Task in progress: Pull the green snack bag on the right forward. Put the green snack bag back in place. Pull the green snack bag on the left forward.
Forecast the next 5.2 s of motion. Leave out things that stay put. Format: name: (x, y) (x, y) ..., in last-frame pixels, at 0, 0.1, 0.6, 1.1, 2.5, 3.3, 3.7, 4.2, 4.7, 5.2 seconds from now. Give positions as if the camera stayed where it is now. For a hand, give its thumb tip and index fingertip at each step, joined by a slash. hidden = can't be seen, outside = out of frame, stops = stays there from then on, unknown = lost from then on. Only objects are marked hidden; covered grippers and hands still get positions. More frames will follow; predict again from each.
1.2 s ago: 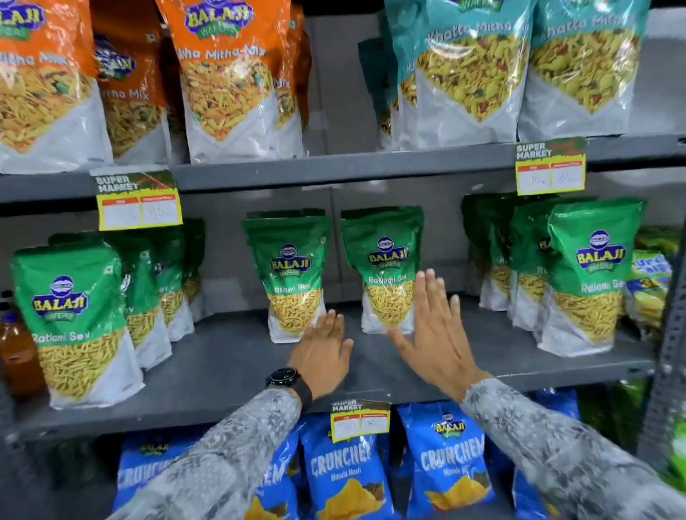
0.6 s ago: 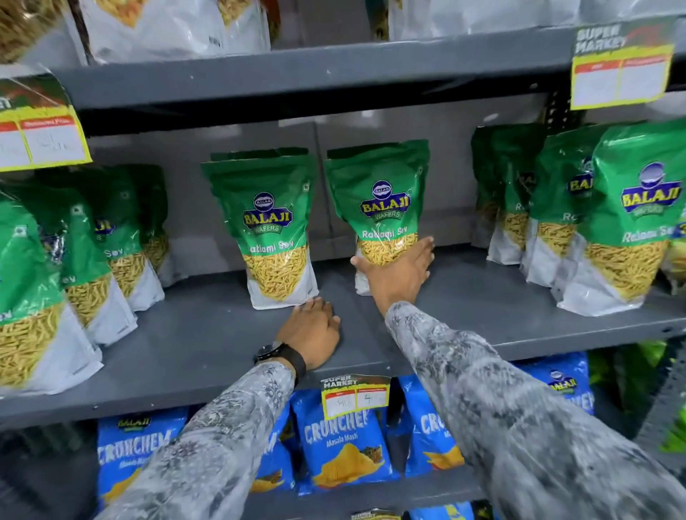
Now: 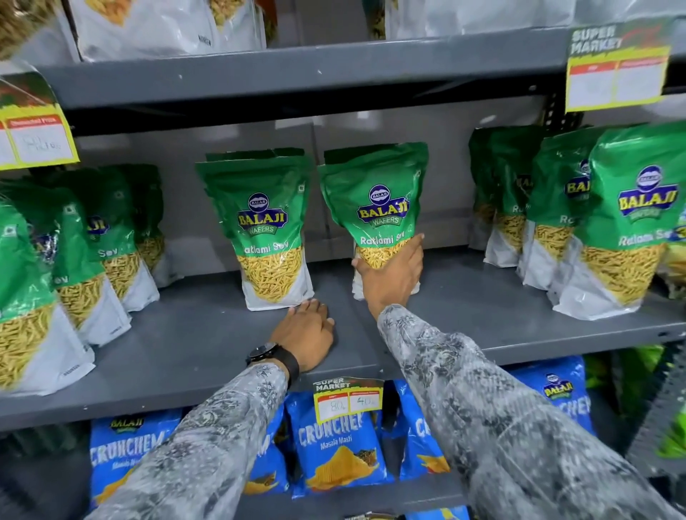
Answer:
green Balaji Ratlami Sev bag: (378, 222) (382, 223) (399, 240) (409, 248) (418, 253) (407, 243) (417, 246) (412, 249) stops
left hand: (329, 318)/(326, 312) (329, 317)/(325, 311) (329, 318)/(324, 312) (329, 320)/(324, 315) (332, 320)/(326, 314) (331, 320)/(326, 314) (316, 329)/(313, 318) (207, 318)/(209, 316) stops
right hand: (352, 258)/(422, 241) (355, 260)/(427, 242) (371, 283)/(455, 259) (379, 296)/(469, 269) (391, 312)/(480, 273) (382, 300)/(466, 261) (368, 308)/(455, 269) (224, 288)/(300, 252) (227, 271)/(310, 252) (224, 281)/(307, 260)

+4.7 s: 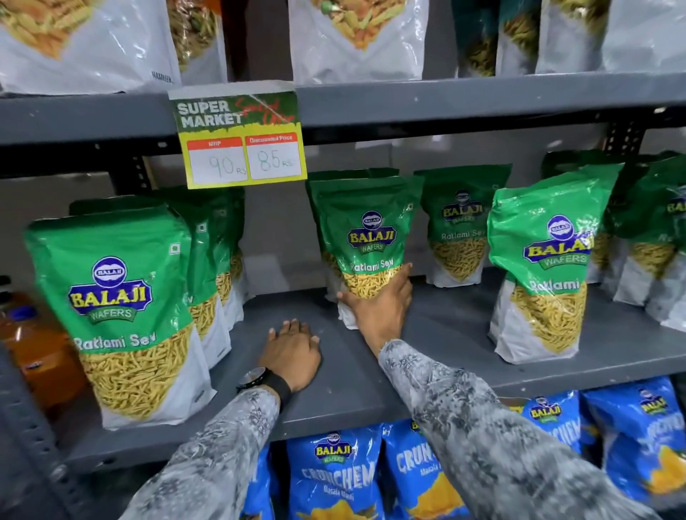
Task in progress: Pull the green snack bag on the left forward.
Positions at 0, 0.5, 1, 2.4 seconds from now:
green Balaji Ratlami Sev bag: (368, 250) (369, 257) (373, 270) (376, 282)
right hand: (335, 290)/(412, 270) (336, 300)/(415, 277) (341, 321)/(427, 292) (342, 341)/(438, 298)

